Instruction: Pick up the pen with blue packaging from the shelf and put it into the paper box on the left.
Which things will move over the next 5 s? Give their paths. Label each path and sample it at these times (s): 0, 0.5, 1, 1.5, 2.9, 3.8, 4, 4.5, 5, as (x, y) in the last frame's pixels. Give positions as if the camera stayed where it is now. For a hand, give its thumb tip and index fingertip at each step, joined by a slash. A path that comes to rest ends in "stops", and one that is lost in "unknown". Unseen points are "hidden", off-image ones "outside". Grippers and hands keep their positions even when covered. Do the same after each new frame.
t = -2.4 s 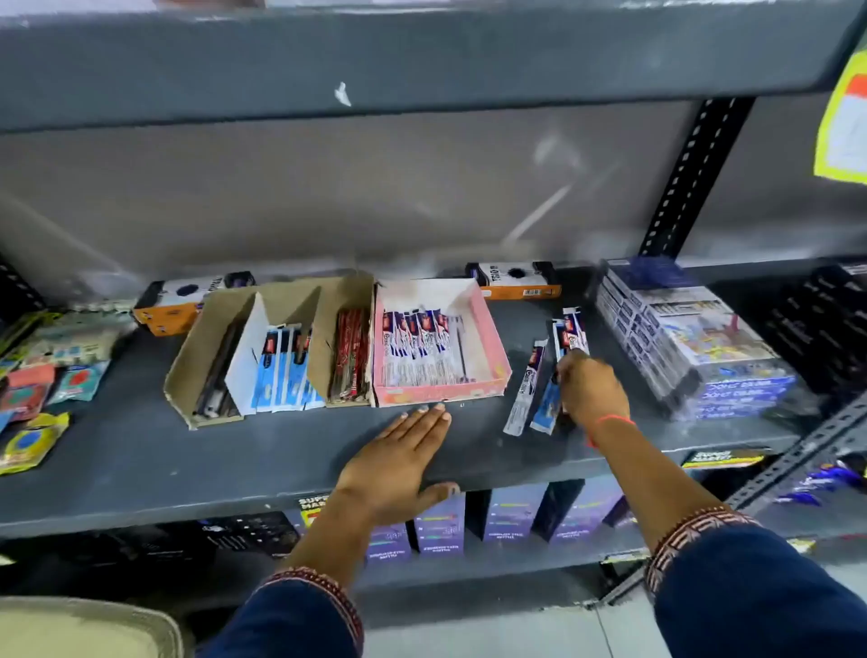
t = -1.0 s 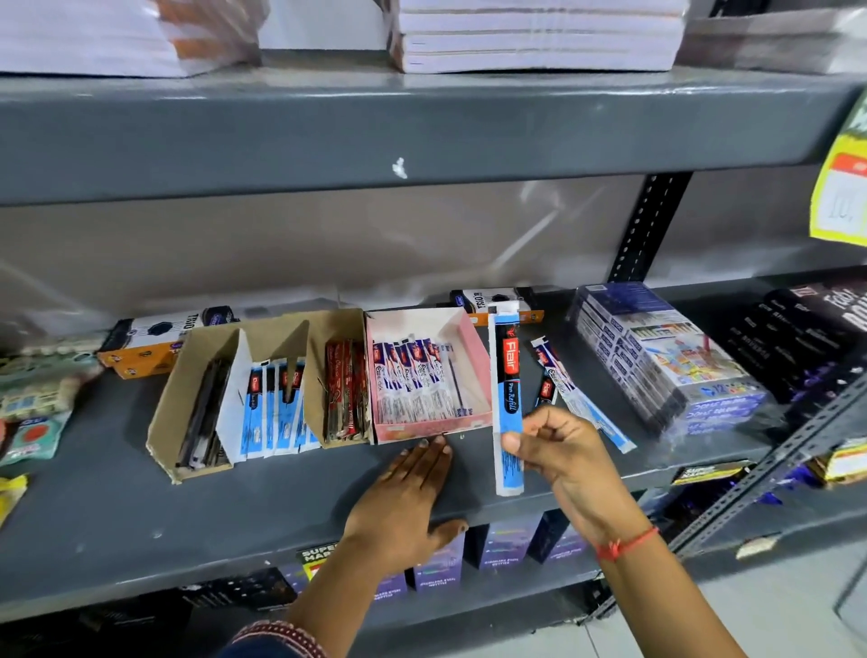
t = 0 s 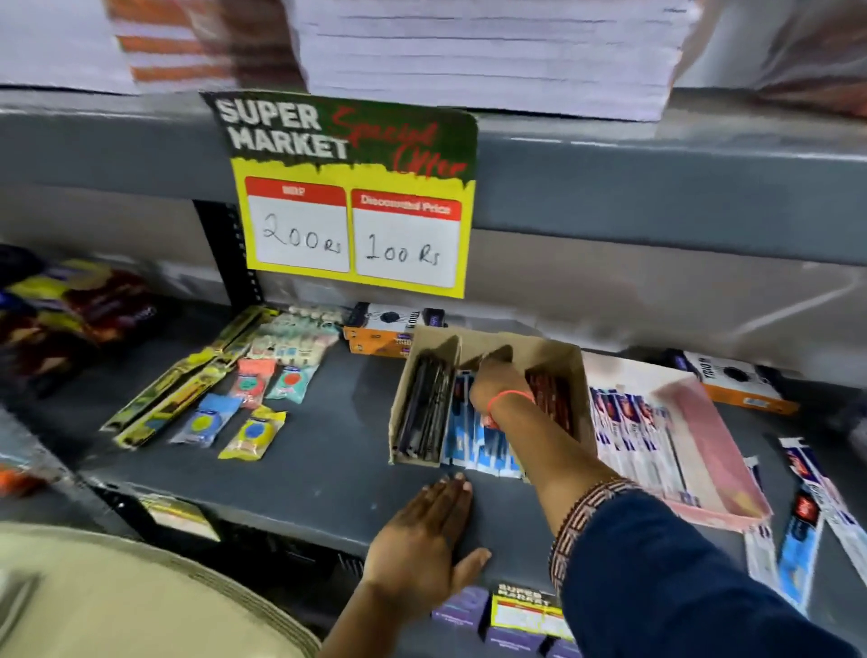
pen in blue packaging: (480, 421) (497, 428) hidden hidden hidden hidden hidden hidden hidden
pen in blue packaging: (799, 540) (799, 540) (799, 540) (806, 537) (510, 392) hidden hidden hidden hidden
pen in blue packaging: (851, 539) (851, 539) (851, 539) (851, 539) (851, 539) (851, 539) (851, 539) (845, 552) (859, 456)
left hand: (483, 550)/(462, 502) (484, 552)/(463, 511) (617, 582)/(583, 508) (681, 610)/(648, 507) (464, 573)/(460, 512) (495, 540)/(478, 514) (593, 576)/(569, 544) (632, 603)/(623, 553) (626, 621)/(621, 556)
right hand: (486, 389)/(485, 386) (509, 382)/(505, 382) (788, 482)/(798, 476) (779, 528)/(782, 533) (512, 387)/(507, 371) (625, 379)/(611, 368) (754, 454)/(758, 440) outside outside

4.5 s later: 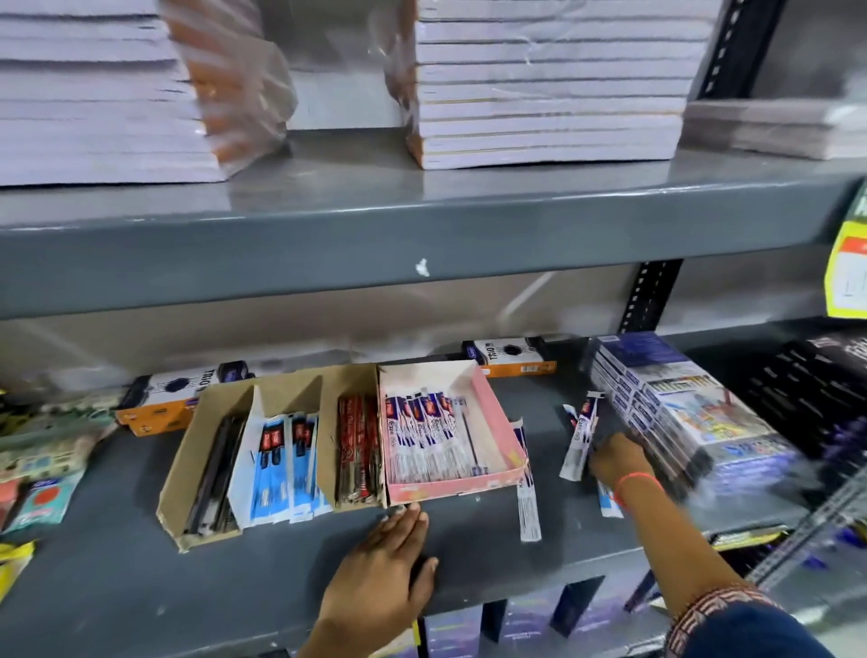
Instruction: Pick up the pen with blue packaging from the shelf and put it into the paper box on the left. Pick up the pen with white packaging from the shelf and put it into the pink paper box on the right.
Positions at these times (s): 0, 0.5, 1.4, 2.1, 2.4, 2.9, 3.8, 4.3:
pen in blue packaging: (597, 468) (582, 393) (474, 430) (296, 474) (287, 471) (316, 464) hidden hidden
pen in white packaging: (581, 437) (581, 437) (581, 437) (581, 437) (581, 437) (581, 437) (529, 428) (547, 393)
left hand: (438, 588)/(431, 544) (439, 607)/(430, 548) (429, 555)/(423, 499) (291, 624)/(292, 580) (292, 620)/(294, 573) (317, 645)/(311, 582) (463, 614)/(458, 562) (455, 615)/(451, 554)
right hand: (599, 457)/(610, 457) (600, 401)/(602, 393) (469, 437)/(471, 447) (284, 434)/(292, 432) (287, 449)/(304, 428) (351, 428)/(338, 394) (539, 459)/(534, 458) (543, 451)/(550, 440)

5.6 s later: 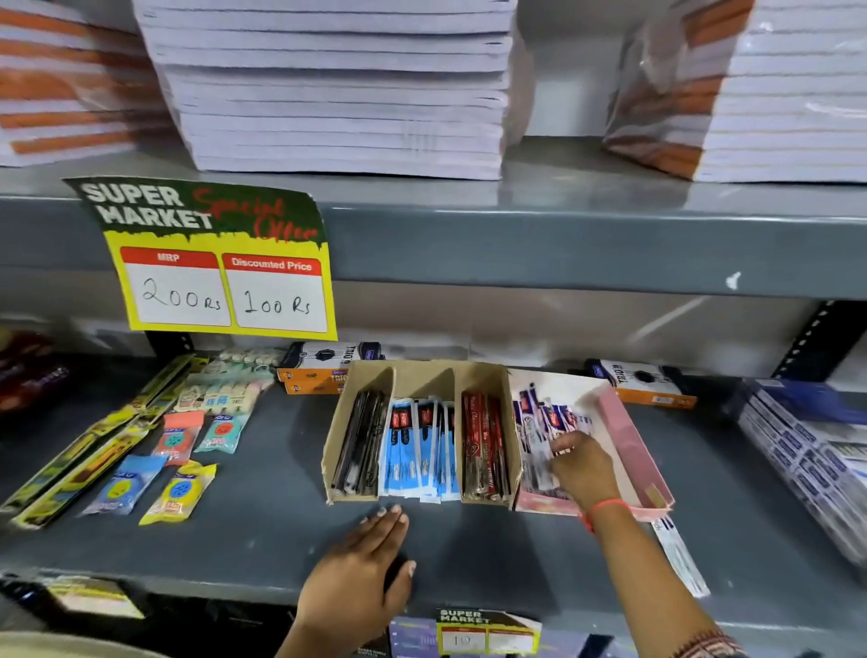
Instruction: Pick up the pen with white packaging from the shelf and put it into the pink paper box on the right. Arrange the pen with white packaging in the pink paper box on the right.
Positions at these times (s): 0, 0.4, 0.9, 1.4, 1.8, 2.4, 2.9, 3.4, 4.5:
pen in white packaging: (545, 437) (573, 447) hidden hidden hidden hidden hidden hidden hidden
pen in white packaging: (673, 547) (673, 547) (667, 545) (746, 481) (697, 455) (584, 450) (593, 453) (600, 446) (604, 439)
left hand: (413, 579)/(405, 546) (421, 589)/(405, 560) (526, 571)/(503, 517) (508, 601)/(493, 543) (520, 590)/(503, 533) (520, 610)/(504, 548) (509, 593)/(493, 534) (516, 594)/(500, 539) (527, 542)/(493, 540)
right hand: (566, 466)/(550, 450) (600, 461)/(580, 451) (660, 537)/(666, 526) (714, 506)/(730, 507) (678, 482)/(679, 474) (585, 461)/(574, 446) (599, 460)/(599, 455) (617, 443)/(605, 418) (609, 461)/(604, 451)

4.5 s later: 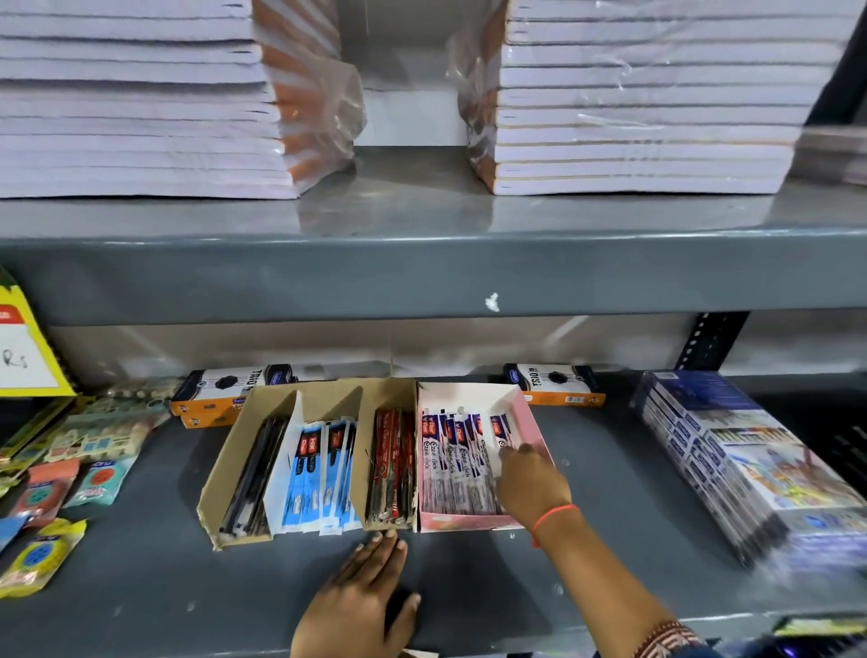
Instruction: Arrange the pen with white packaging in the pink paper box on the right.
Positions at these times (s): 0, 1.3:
left hand: (416, 570)/(396, 567) (427, 615)/(402, 607)
right hand: (513, 470)/(511, 459) (463, 472)/(477, 471)

